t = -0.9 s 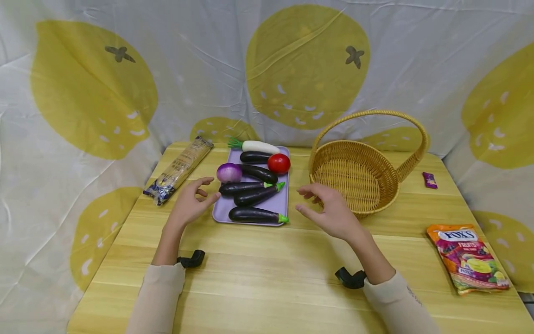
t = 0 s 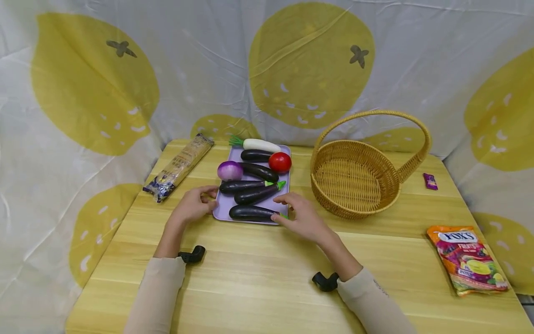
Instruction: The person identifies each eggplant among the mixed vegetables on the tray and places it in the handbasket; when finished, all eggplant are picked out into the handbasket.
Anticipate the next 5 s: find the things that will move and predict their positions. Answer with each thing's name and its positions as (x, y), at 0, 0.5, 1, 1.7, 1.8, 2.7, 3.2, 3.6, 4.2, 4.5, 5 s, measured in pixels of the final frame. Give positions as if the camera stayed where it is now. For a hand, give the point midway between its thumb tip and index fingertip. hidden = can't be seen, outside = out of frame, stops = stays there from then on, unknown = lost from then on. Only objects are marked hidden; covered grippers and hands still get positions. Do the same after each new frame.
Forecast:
dark purple eggplant with green stem: (255, 213) (255, 213) (256, 214) (255, 212) (255, 211) (313, 188) (345, 171) (349, 163) stops
right hand: (268, 210) (258, 213) (254, 214) (250, 212) (252, 211) (310, 190) (344, 170) (349, 162) stops

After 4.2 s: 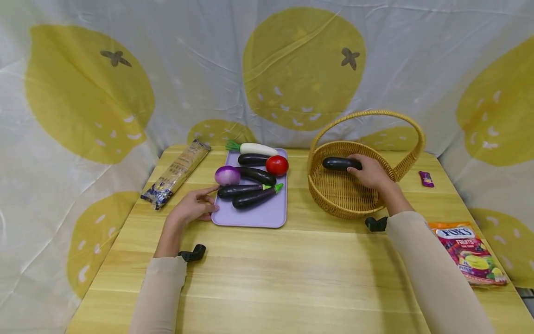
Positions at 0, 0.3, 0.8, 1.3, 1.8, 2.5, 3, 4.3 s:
right hand: (342, 164) (342, 164) (342, 160) (335, 165) (300, 182) (264, 196) (258, 198) (248, 201)

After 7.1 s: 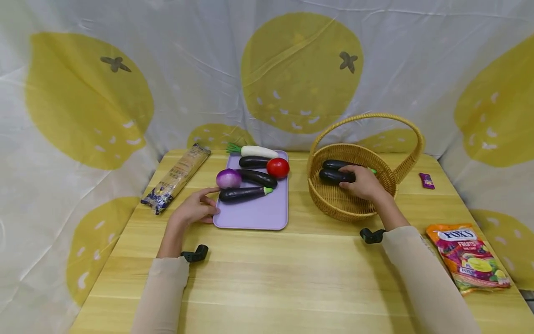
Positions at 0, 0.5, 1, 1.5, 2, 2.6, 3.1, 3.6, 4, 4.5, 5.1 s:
dark purple eggplant with green stem: (243, 194) (243, 194) (243, 194) (243, 194) (243, 194) (243, 194) (242, 194) (241, 196) (240, 198) (246, 200) (254, 193)
right hand: (334, 177) (339, 174) (332, 174) (291, 183) (260, 193) (248, 196) (245, 193) (237, 194) (234, 200) (240, 200) (247, 194)

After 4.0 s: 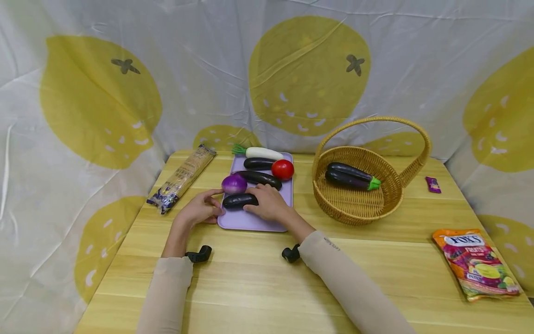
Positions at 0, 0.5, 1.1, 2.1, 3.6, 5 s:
dark purple eggplant with green stem: (245, 199) (250, 201) (259, 194) (328, 184) (347, 187) (347, 192)
right hand: (239, 201) (244, 201) (252, 195) (319, 184) (339, 188) (303, 183)

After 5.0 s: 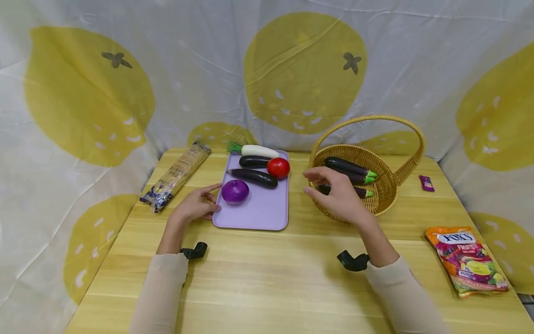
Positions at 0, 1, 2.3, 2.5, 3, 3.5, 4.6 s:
slender dark purple eggplant: (255, 177) (255, 177) (250, 179) (249, 180) (250, 184) (255, 184) (321, 181)
right hand: (299, 182) (255, 178) (251, 180) (250, 182) (251, 187) (256, 184) (326, 182)

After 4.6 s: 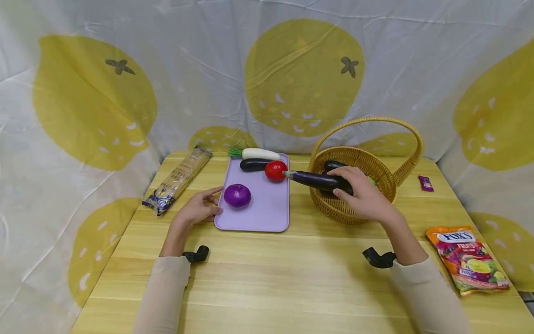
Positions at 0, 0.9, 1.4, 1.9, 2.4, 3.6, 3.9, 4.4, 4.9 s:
slender dark purple eggplant: (321, 182) (348, 192) (345, 196) (346, 201) stops
right hand: (326, 183) (354, 194) (352, 200) (348, 195) (341, 183) (259, 173) (257, 168) (253, 164) (252, 164)

